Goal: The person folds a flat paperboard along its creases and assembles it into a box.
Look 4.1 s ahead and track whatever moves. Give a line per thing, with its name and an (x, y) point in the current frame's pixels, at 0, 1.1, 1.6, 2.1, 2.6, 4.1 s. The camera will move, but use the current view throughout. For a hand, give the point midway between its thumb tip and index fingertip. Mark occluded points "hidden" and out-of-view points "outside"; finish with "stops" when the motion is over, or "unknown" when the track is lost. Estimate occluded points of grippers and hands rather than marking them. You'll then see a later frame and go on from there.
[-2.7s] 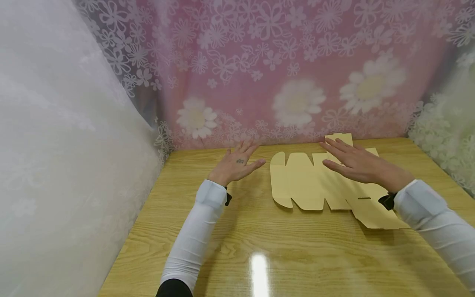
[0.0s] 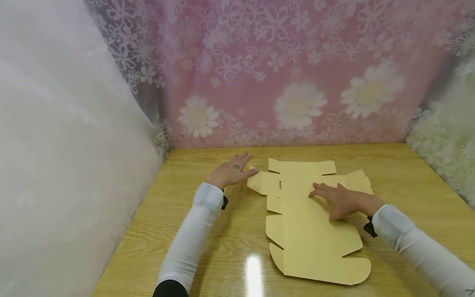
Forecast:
yellow paperboard box blank: (310, 214) (306, 213) (304, 207) (303, 207) stops
left hand: (258, 163) (251, 170) (248, 173) (248, 178) (246, 178) (273, 181)
right hand: (324, 205) (359, 168) (356, 173) (347, 152) (313, 160) (311, 178)

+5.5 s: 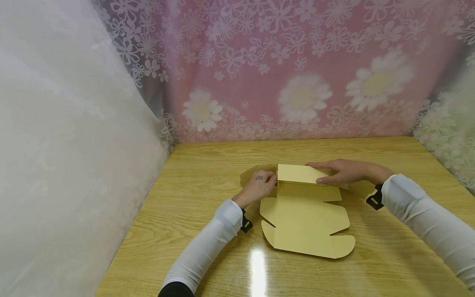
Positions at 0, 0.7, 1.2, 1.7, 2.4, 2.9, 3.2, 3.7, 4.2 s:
left hand: (278, 182) (268, 190) (263, 190) (267, 192) (269, 187) (270, 184) (268, 193) (270, 190) (268, 186)

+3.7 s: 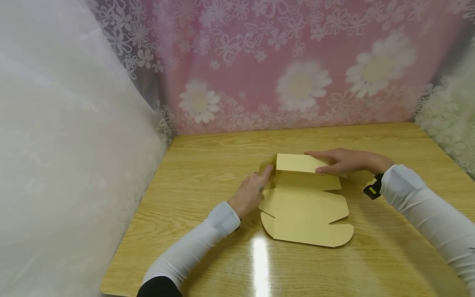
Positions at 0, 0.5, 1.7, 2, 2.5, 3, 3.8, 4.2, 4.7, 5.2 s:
left hand: (269, 182) (267, 177) (280, 188) (272, 171) (279, 177) (281, 176) (280, 174) (281, 175) (285, 167) (281, 164)

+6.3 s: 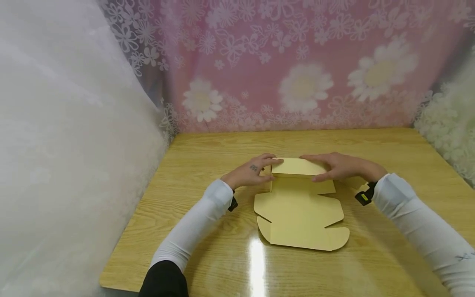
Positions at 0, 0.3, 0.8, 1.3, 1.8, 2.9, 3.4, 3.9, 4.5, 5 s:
right hand: (309, 166) (322, 160) (328, 171) (326, 167) (323, 169) (344, 169) (335, 170) (332, 178) (320, 180) (319, 175)

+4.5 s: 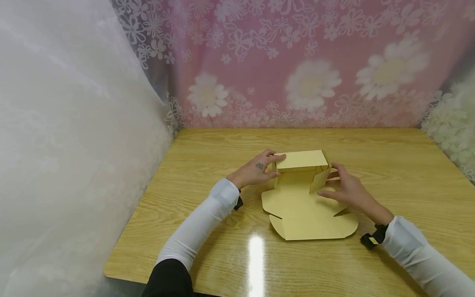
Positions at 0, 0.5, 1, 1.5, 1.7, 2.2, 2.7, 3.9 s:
right hand: (326, 178) (325, 173) (318, 163) (318, 165) (319, 164) (323, 160) (324, 162) (337, 161)

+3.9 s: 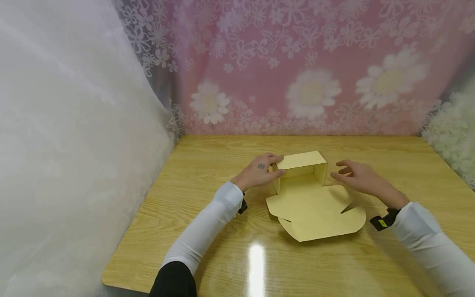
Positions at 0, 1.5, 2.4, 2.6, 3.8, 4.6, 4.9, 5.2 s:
yellow paperboard box blank: (308, 193) (310, 193) (307, 184) (307, 178) (305, 169) (303, 182) stops
left hand: (288, 164) (295, 147) (280, 146) (277, 144) (284, 149) (273, 173) (275, 177) (278, 179)
right hand: (337, 168) (320, 139) (335, 141) (341, 137) (334, 155) (332, 179) (330, 180) (328, 184)

